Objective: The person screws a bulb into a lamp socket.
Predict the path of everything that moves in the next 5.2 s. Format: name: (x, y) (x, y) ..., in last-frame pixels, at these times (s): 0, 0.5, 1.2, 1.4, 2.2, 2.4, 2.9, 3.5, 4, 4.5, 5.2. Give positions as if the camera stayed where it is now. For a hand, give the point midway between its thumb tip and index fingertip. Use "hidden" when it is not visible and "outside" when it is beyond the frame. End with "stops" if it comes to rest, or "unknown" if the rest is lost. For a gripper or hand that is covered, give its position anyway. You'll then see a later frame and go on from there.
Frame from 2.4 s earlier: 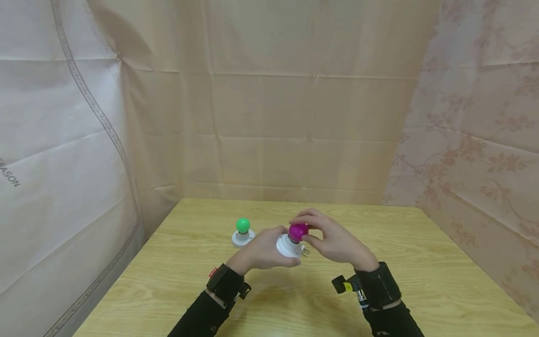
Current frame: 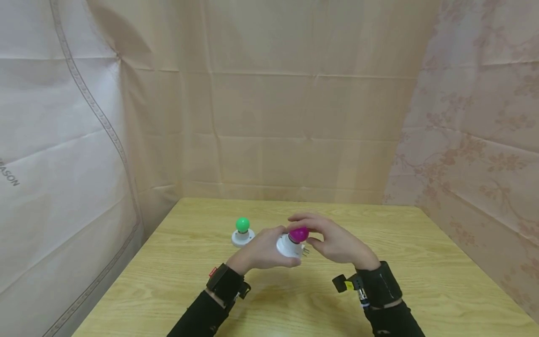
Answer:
magenta light bulb: (298, 234) (299, 235) (299, 235) (300, 235) (297, 229) (294, 226) (292, 221) (297, 228) (294, 240) (293, 250) (288, 256)
white plug-in lamp socket: (289, 246) (290, 247) (289, 247) (290, 248) (289, 245) (289, 242) (290, 238) (294, 245) (292, 256) (292, 266) (288, 273)
left hand: (297, 249) (296, 250) (297, 251) (297, 252) (297, 247) (296, 242) (298, 238) (299, 245) (301, 260) (295, 270) (287, 273)
right hand: (298, 235) (297, 238) (295, 238) (294, 238) (298, 226) (299, 230) (292, 238) (295, 245) (294, 258) (292, 268) (291, 272)

